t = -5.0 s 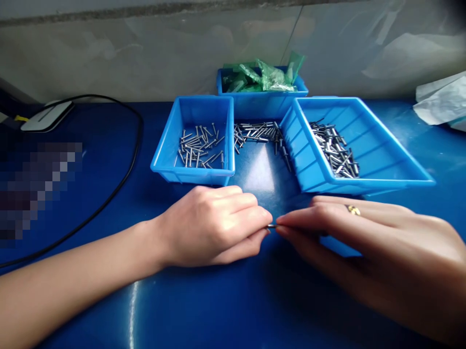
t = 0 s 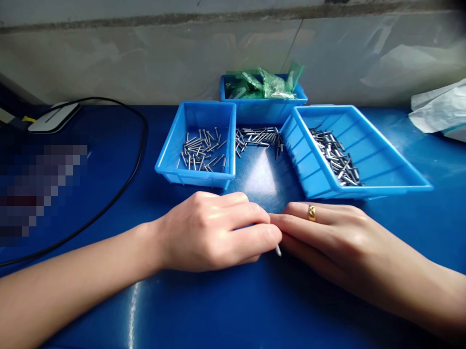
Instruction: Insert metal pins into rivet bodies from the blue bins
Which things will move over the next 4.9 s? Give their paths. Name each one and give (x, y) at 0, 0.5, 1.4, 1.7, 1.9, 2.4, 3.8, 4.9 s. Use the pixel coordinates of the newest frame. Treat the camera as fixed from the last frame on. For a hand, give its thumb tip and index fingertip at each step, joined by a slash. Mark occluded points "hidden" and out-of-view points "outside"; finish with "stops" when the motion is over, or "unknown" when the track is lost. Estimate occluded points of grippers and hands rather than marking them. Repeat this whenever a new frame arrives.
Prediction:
silver metal rivet with pin: (277, 248) (271, 225) (269, 223) (268, 223) (268, 224) (268, 224) (272, 210) hidden
left hand: (270, 232)/(268, 241) (263, 220)/(254, 225) (261, 219)/(251, 226) (260, 219)/(250, 227) (258, 218)/(250, 226) (261, 218)/(249, 227) (259, 210)/(240, 221) (265, 226)/(267, 233)

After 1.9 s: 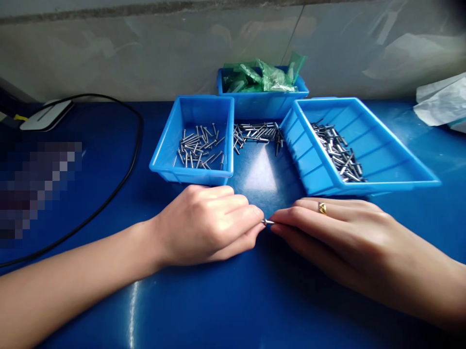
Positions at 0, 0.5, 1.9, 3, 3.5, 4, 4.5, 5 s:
silver metal rivet with pin: (267, 222) (267, 222) (271, 208) hidden (273, 217) (268, 214) stops
left hand: (257, 216)/(248, 225) (259, 216)/(248, 225) (257, 208)/(238, 219) (264, 225)/(266, 232) (260, 216)/(256, 216) (258, 213)/(251, 214) (261, 212)/(254, 214) (258, 211)/(242, 219)
right hand: (280, 220)/(284, 244) (277, 220)/(281, 243) (284, 209)/(278, 219) (282, 218)/(281, 239) (301, 217)/(291, 238) (284, 214)/(277, 231) (285, 214)/(287, 238) (293, 209)/(295, 235)

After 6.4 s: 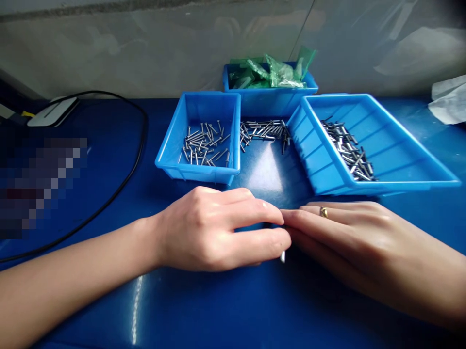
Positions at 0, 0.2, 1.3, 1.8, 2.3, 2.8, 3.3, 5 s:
silver metal rivet with pin: (282, 255) (277, 252) (281, 211) (283, 211) (282, 207) (280, 222) hidden (298, 235)
left hand: (276, 235)/(278, 243) (264, 230)/(260, 242) (265, 212)/(248, 219) (268, 210)/(241, 221) (264, 207)/(244, 223) (275, 227)/(266, 220) (269, 222)/(263, 226) (274, 239)/(286, 230)
right hand: (294, 223)/(293, 251) (291, 225)/(289, 247) (298, 209)/(278, 212) (301, 207)/(288, 231) unknown

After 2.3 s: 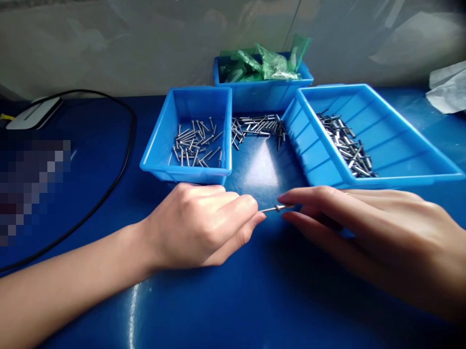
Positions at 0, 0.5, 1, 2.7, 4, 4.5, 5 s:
silver metal rivet with pin: (277, 207) (276, 223) hidden (295, 237) (285, 241) (273, 230) (280, 215)
left hand: (258, 208)/(239, 225) (270, 230)/(261, 220) (263, 224)/(258, 228) (270, 243)/(282, 231) (262, 240)/(293, 242) (267, 232)/(253, 235) (260, 212)/(243, 220)

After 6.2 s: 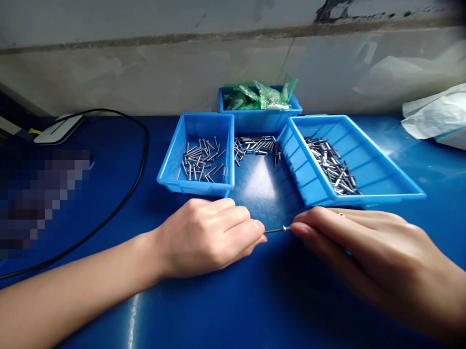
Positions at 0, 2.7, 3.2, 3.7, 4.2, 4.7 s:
silver metal rivet with pin: hidden (263, 227) (267, 227) (264, 227) (255, 268) (251, 250)
left hand: (264, 229)/(250, 235) (257, 218)/(244, 228) (265, 222)/(246, 224) (262, 224)/(249, 233) (248, 241)/(251, 262) (236, 229)/(240, 251)
right hand: (301, 223)/(312, 254) (293, 229)/(274, 243) (295, 223)/(286, 246) (290, 221)/(283, 248) (282, 231)/(277, 259) (277, 235)/(276, 256)

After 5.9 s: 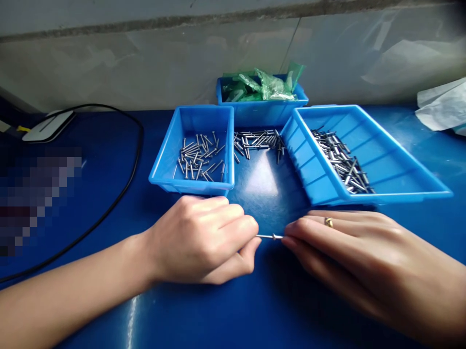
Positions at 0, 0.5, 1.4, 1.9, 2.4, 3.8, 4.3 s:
silver metal rivet with pin: (272, 237) (272, 232) (266, 243) (273, 225) hidden (269, 222) hidden
left hand: (254, 226)/(238, 243) (257, 224)/(235, 240) (263, 233)/(228, 245) (258, 226)/(239, 235) (252, 238)/(275, 250) (263, 223)/(242, 230) (261, 240)/(285, 231)
right hand: (291, 239)/(297, 264) (293, 233)/(297, 262) (294, 249)/(302, 278) (300, 224)/(289, 244) (296, 235)/(296, 273) (295, 223)/(290, 244) (305, 220)/(291, 245)

